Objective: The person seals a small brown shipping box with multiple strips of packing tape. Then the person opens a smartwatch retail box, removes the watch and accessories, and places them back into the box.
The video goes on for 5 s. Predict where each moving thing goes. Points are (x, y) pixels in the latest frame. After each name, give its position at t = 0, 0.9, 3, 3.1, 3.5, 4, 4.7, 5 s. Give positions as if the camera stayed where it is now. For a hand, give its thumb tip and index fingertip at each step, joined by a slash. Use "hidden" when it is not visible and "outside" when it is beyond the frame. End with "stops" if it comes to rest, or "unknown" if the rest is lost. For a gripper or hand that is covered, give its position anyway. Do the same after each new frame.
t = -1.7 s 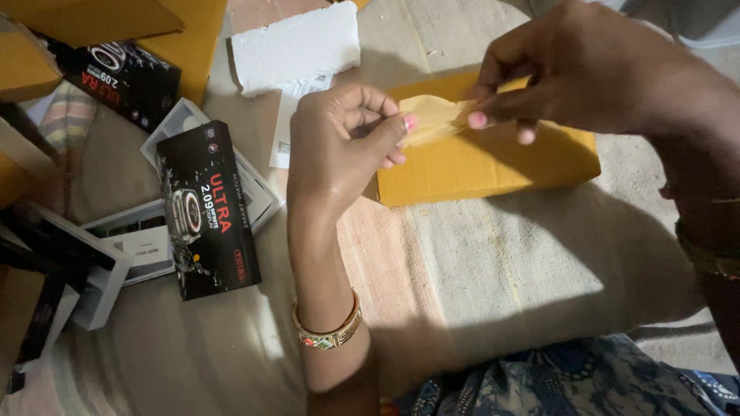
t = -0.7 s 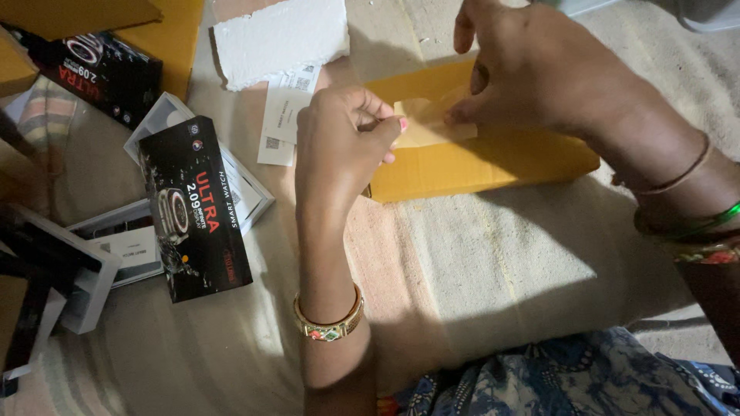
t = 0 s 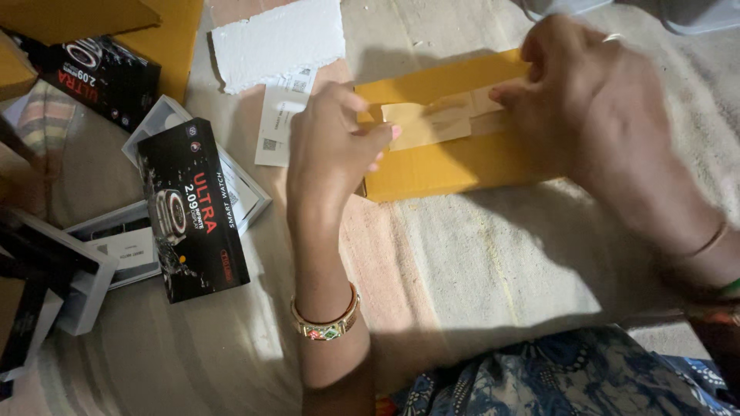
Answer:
small yellow-brown shipping box: (472, 127) (472, 127) (472, 127) (472, 127) (472, 127) (452, 129) (511, 119) (507, 122)
long strip of brown tape: (462, 116) (460, 115) (460, 115) (460, 115) (460, 115) (456, 123) (515, 157) (517, 170)
short strip of brown tape: hidden hidden outside (624, 13) outside (525, 11) (688, 70) (712, 147)
left hand: (391, 128)/(368, 118) (374, 139)/(345, 137) unknown
right hand: (490, 106)/(525, 60) (429, 186)/(467, 84) (611, 11)/(625, 13) (631, 13)/(645, 10) outside (529, 37)/(512, 13) (656, 55)/(667, 7) (607, 142)/(604, 105)

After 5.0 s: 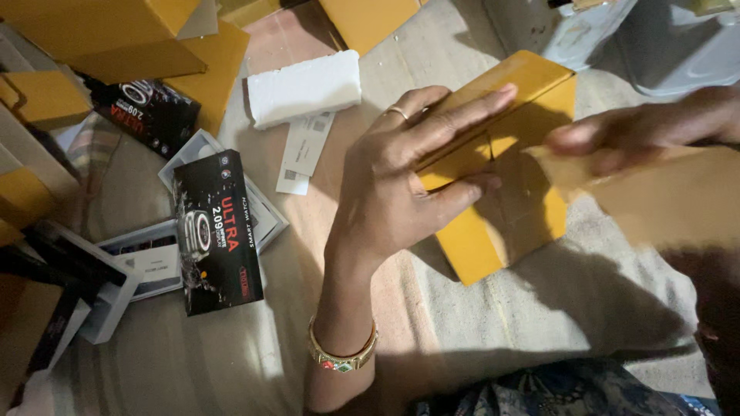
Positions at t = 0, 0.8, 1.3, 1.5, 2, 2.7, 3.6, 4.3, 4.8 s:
small yellow-brown shipping box: (495, 168) (498, 169) (500, 167) (502, 167) (501, 174) (499, 173) (499, 179) (518, 171) (498, 181)
long strip of brown tape: (509, 208) (512, 227) (510, 228) (509, 228) (515, 219) (515, 179) (529, 189) (581, 183) (561, 189)
short strip of brown tape: (647, 194) (518, 172) (487, 162) (481, 151) (514, 162) (476, 117) hidden (533, 126) (481, 126)
left hand: (487, 184)/(496, 99) (492, 183)/(499, 99) (492, 189)/(500, 110) (487, 194)/(498, 112) (518, 233)/(499, 105) (446, 130)/(438, 111) (441, 155)/(459, 94) (481, 172)/(456, 118) (506, 174)/(451, 114)
right hand: (571, 187)/(565, 159) (523, 149)/(529, 132) (520, 155)/(531, 126) (517, 162)/(580, 89) (497, 167)/(530, 91) (518, 55)/(523, 42) (486, 109)/(482, 105) (598, 91)/(562, 102) (482, 66)/(489, 92)

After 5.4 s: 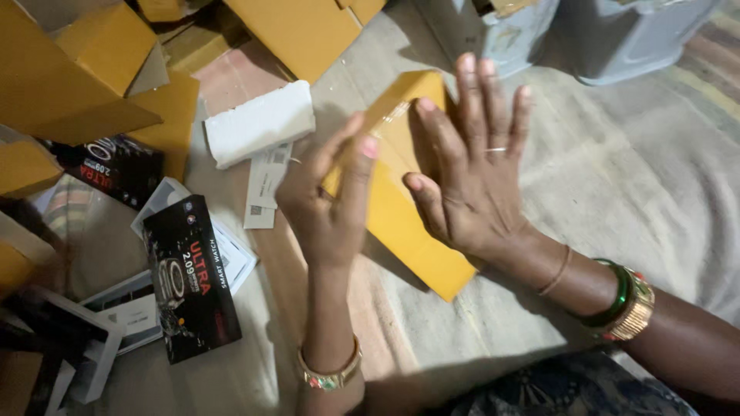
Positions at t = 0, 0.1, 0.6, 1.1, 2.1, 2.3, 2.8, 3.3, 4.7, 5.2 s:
small yellow-brown shipping box: (405, 185) (404, 187) (388, 189) (392, 191) (391, 187) (403, 192) (404, 186) (404, 186) (404, 186) (393, 184)
long strip of brown tape: (402, 173) (411, 179) (402, 187) (407, 188) (411, 186) (441, 210) (427, 179) (427, 179) (427, 179) (368, 150)
short strip of brown tape: (387, 121) (368, 115) hidden hidden hidden hidden (344, 135) (344, 135) hidden (330, 133)
short strip of brown tape: hidden hidden hidden hidden hidden hidden hidden hidden (558, 53) (611, 159)
left hand: (361, 148)/(351, 124) (332, 125)/(337, 112) (361, 93)/(350, 121) (379, 82)/(345, 114) (366, 76)/(326, 91) (394, 99)/(328, 81) (457, 186)/(414, 138) (471, 162)/(390, 95) (431, 111)/(437, 43) (433, 255)/(422, 235)
right hand: (410, 174)/(428, 98) (409, 181)/(428, 105) (419, 202)/(417, 146) (419, 203)/(416, 148) (415, 201)/(423, 137) (429, 201)/(443, 117) (494, 160)/(467, 104) (507, 104)/(501, 87) (568, 86)/(574, 80) (597, 176)/(599, 165)

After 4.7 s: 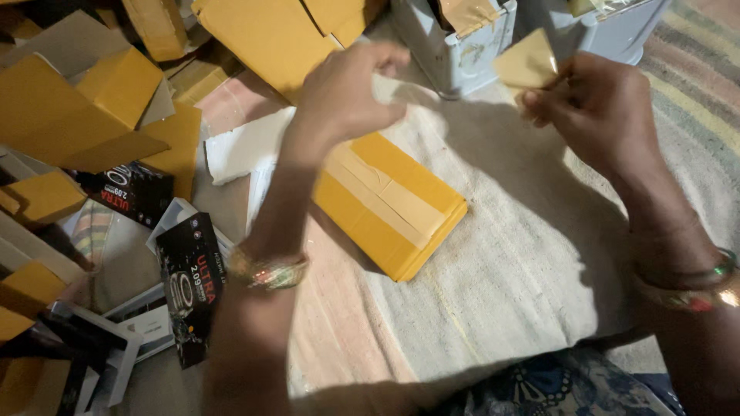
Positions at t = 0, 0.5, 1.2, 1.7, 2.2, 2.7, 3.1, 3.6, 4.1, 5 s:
small yellow-brown shipping box: (382, 199) (375, 196) (417, 200) (412, 236) (402, 231) (396, 231) (396, 233) (393, 232) (415, 229) (405, 204)
long strip of brown tape: (382, 194) (338, 169) (341, 288) hidden hidden hidden (346, 307) (366, 303) (384, 300) hidden
short strip of brown tape: hidden (318, 151) (431, 285) hidden hidden hidden hidden hidden hidden hidden
short strip of brown tape: (528, 64) (584, 161) (671, 128) (592, 192) (506, 263) (477, 259) (519, 325) (455, 262) (454, 243) (424, 253)
left hand: (410, 126)/(413, 63) (419, 260)/(413, 242) (423, 178)/(392, 104) (436, 280)/(402, 187) (434, 281)/(396, 193) (441, 328)/(393, 181) (433, 343)/(387, 183) (428, 304)/(391, 170) (434, 253)/(401, 189) (371, 240)/(377, 216)
right hand: (541, 94)/(546, 88) (572, 178)/(574, 167) (609, 117)/(612, 107) (604, 218)/(606, 205) (510, 280)/(502, 260) (482, 260)/(466, 223) (533, 297)/(488, 260) (507, 281)/(469, 212) (500, 252)/(456, 187) (436, 230)/(418, 193)

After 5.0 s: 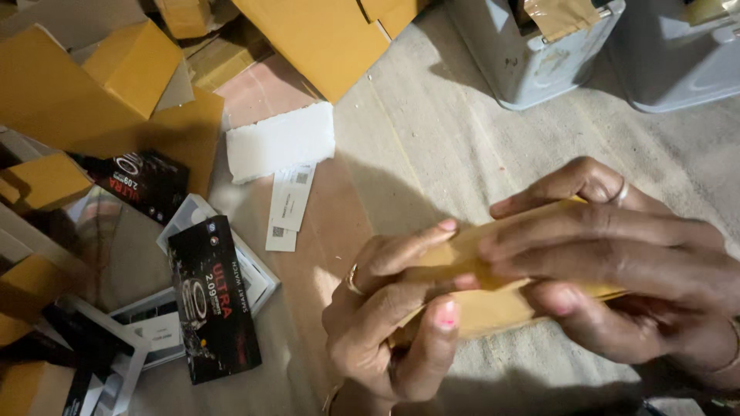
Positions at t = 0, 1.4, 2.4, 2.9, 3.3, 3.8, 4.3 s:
small yellow-brown shipping box: (509, 272) (465, 264) (444, 218) (452, 226) stops
long strip of brown tape: hidden (480, 271) (448, 235) (435, 220) stops
short strip of brown tape: hidden (488, 341) (428, 216) (404, 166) stops
short strip of brown tape: (491, 303) (445, 211) (475, 276) (479, 283) (482, 290) stops
left hand: (442, 295)/(445, 260) (406, 228)/(386, 194) (370, 152)/(370, 154) (358, 142)/(360, 152) (375, 163)/(355, 156) (478, 309)/(466, 294) (468, 288)/(453, 265)
right hand: (528, 293)/(514, 248) (515, 133)/(506, 141) (371, 228)/(381, 130) (397, 331)/(384, 220) (581, 155)/(523, 159) (527, 173)/(509, 172) (512, 210)/(503, 186)

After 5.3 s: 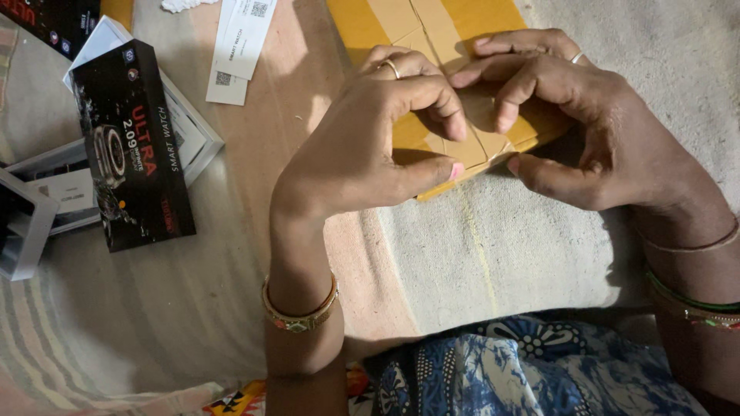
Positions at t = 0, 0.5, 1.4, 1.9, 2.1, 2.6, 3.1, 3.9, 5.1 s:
small yellow-brown shipping box: (445, 81) (435, 80) (436, 57) (433, 53) (479, 27) (559, 22) (510, 86) (509, 72) (518, 19)
long strip of brown tape: (425, 46) (414, 31) (423, 41) (422, 49) (470, 20) (562, 6) (492, 73) (496, 58) (501, 7)
short strip of brown tape: hidden hidden outside outside outside hidden hidden hidden (397, 51)
short strip of brown tape: (472, 148) (461, 154) (464, 160) (452, 137) (590, 25) outside hidden hidden outside
left hand: (455, 169)/(450, 138) (449, 155)/(441, 133) (471, 179)/(448, 134) outside (379, 22)/(361, 61) outside (510, 57)/outside (465, 12)/outside (366, 119)/(373, 56)
right hand: (515, 175)/(502, 139) (449, 186)/(456, 112) (496, 172)/(465, 137) (489, 139)/(498, 52) (612, 16)/outside (393, 49)/outside (471, 33)/outside outside (691, 43)/outside

